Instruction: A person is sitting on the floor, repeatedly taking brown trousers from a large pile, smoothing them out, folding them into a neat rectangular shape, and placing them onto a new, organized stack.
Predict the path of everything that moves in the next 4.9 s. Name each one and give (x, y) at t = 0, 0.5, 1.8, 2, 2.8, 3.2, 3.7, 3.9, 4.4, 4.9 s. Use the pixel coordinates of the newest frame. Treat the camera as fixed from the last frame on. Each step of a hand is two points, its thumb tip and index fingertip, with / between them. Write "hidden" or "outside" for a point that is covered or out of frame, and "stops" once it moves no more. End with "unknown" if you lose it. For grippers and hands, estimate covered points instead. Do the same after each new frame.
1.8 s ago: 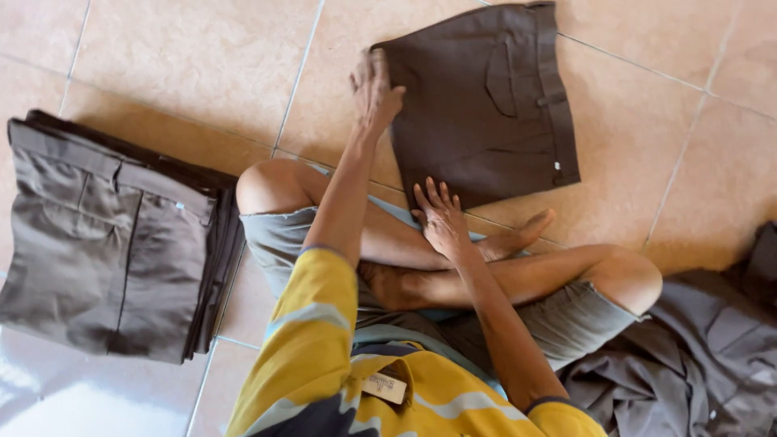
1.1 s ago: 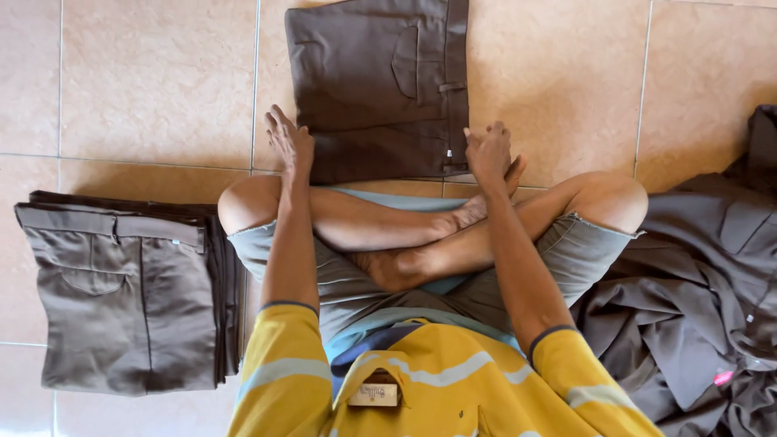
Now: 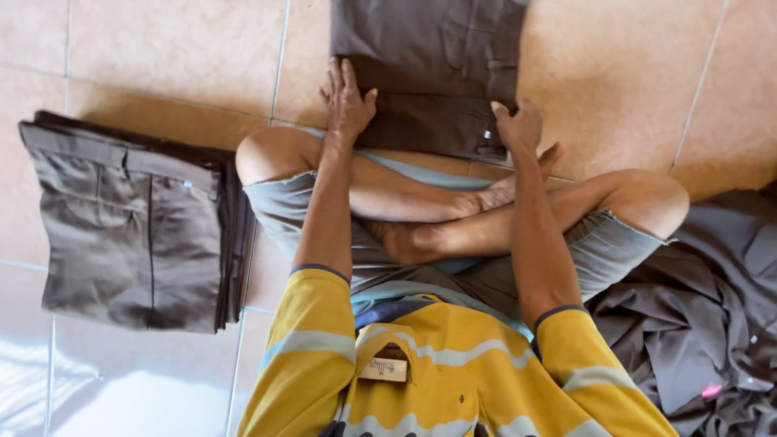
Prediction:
brown trousers: (425, 67) (441, 80) (431, 81) (430, 84) (435, 67) (392, 40) (274, 139) (229, 176) (126, 262) (144, 253)
left hand: (376, 97)/(346, 60) (362, 83)/(336, 67) (371, 76)/(328, 76) (373, 81)/(333, 79) (369, 74)/(350, 60) (304, 49)/(293, 42) unknown
right hand: (494, 104)/(508, 109) (504, 101)/(524, 112) (516, 81)/(523, 106) (507, 85)/(525, 100) (503, 75)/(514, 75) (472, 2)/(483, 3) unknown

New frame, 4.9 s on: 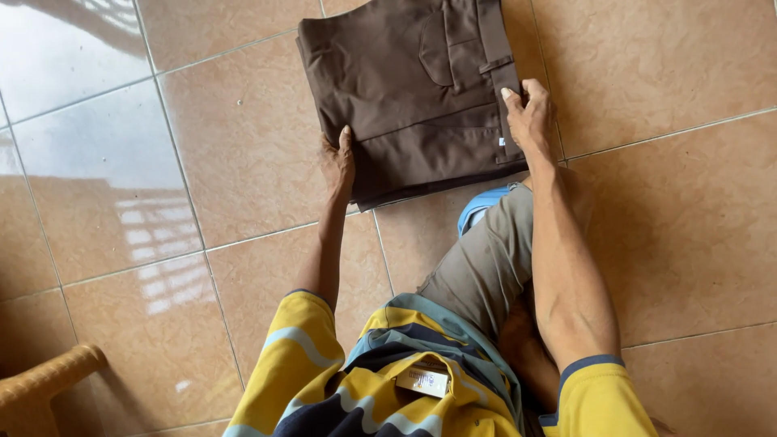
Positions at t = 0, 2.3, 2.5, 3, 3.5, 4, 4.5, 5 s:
brown trousers: (413, 95) hidden hidden hidden hidden hidden (426, 106) (426, 106)
left hand: (343, 130)/(338, 132) outside outside outside outside outside outside outside

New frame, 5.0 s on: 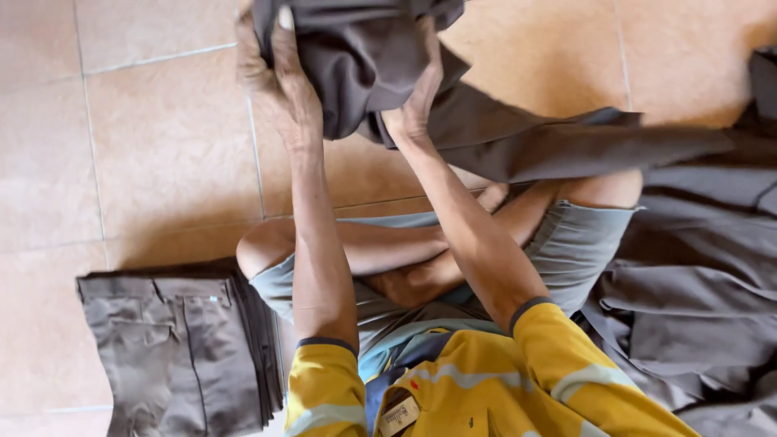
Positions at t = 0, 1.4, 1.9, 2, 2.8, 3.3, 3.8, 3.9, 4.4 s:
brown trousers: (376, 73) (412, 130) (369, 130) (351, 131) (355, 146) (344, 144) (351, 155) (351, 155) (359, 139)
left hand: (281, 23)/(273, 8) (411, 181)/(408, 148) (300, 167)/(287, 157) (273, 169)/(267, 146) (378, 173)/(374, 172) (410, 182)/(382, 135) (289, 164)/(299, 165) (290, 164)/(300, 165) (308, 104)/(304, 93)
right hand: (423, 32)/(405, 17) (445, 157)/(455, 158) (400, 176)/(403, 175) (416, 159)/(419, 160) (415, 158)/(416, 139) (419, 164)/(427, 172) (451, 190)/(462, 180) (442, 192)/(445, 176) (419, 167)/(430, 173)

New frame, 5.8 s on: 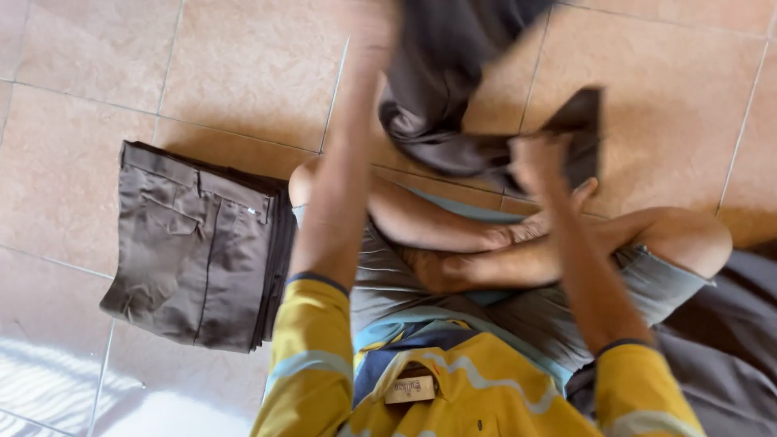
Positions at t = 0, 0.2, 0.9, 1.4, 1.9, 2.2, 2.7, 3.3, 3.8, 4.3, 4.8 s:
brown trousers: (449, 91) (450, 94) (466, 107) (467, 108) (459, 104) (464, 105) (462, 108) (459, 107) (460, 102) (475, 100) (444, 89)
left hand: (355, 21)/(359, 24) (266, 36)/(254, 36) (281, 106)/(272, 102) (275, 105)/(271, 108) (272, 117)/(270, 118) (272, 113)/(268, 115) (271, 114)/(268, 117) (271, 115)/(267, 116) (271, 116)/(266, 119) (405, 89)/(391, 86) (404, 24)/(416, 10)
right hand: (524, 159)/(519, 157) (633, 159)/(645, 145) (532, 120)/(538, 109) (551, 160)/(553, 146) (577, 157)/(582, 135) (538, 137)/(547, 115) (528, 158)/(525, 145) (516, 156)/(517, 145) (550, 139)/(546, 135) (544, 97)/(536, 99) (506, 107)/(507, 101)

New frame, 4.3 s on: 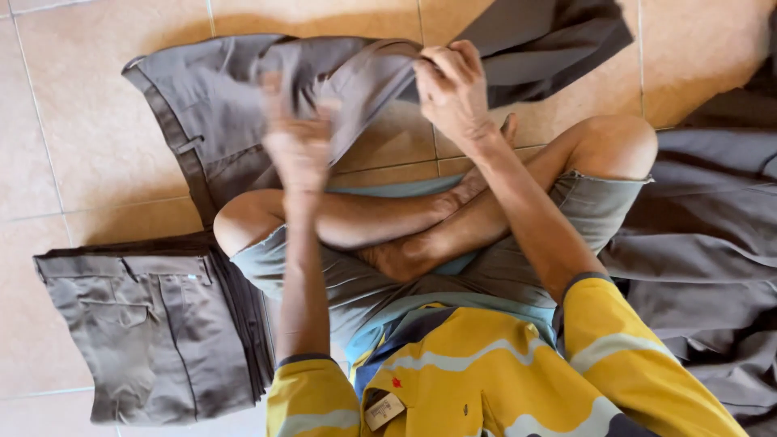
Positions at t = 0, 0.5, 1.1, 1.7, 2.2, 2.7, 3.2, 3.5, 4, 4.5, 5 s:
brown trousers: (358, 91) (319, 94) (296, 91) (343, 83) (328, 85) (325, 85) (340, 85) (342, 86) (334, 89) (338, 93) (315, 93)
left hand: (286, 105)/(270, 107) (240, 49)/(245, 29) (129, 58)/(139, 36) (285, 152)/(283, 139) (312, 150)/(291, 119) (316, 150)/(307, 131) (314, 147)/(319, 144) (308, 154)/(306, 149) (325, 150)/(295, 129) (326, 153)/(300, 123) (327, 156)/(316, 121)
right hand: (423, 63)/(417, 68) (394, 85)/(392, 78) (469, 38)/(446, 23) (472, 128)/(465, 102) (499, 84)/(515, 79) (506, 74)/(513, 75) (527, 66)/(531, 67) (512, 75)/(528, 76) (525, 83)/(537, 72) (522, 67)/(537, 63) (475, 54)/(476, 50)

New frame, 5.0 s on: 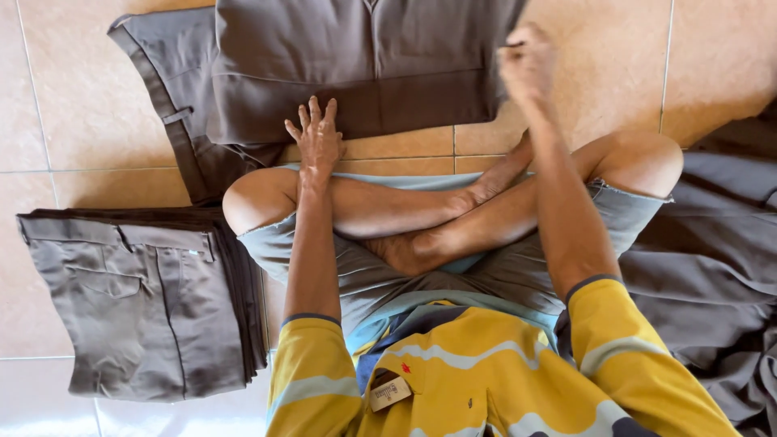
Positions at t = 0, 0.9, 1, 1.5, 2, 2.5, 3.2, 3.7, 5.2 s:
brown trousers: (334, 73) (361, 82) (361, 82) (345, 72) (317, 80) (358, 79) (353, 81) (347, 81) (350, 68)
left hand: (338, 141)/(331, 102) (376, 142)/(373, 130) (374, 137)/(368, 123) (363, 132)/(341, 99) (364, 137)/(343, 107) (359, 114)/(348, 128) (380, 110)/(372, 108) (372, 114)/(363, 112) (410, 138)/(419, 129)
right hand: (506, 51)/(507, 47) (552, 69)/(587, 54) (518, 78)/(551, 63) (538, 37)/(538, 26) (472, 57)/(488, 52) (556, 65)/(567, 70) (525, 58)/(543, 60) (519, 70)/(531, 69) (339, 45)/(351, 43)

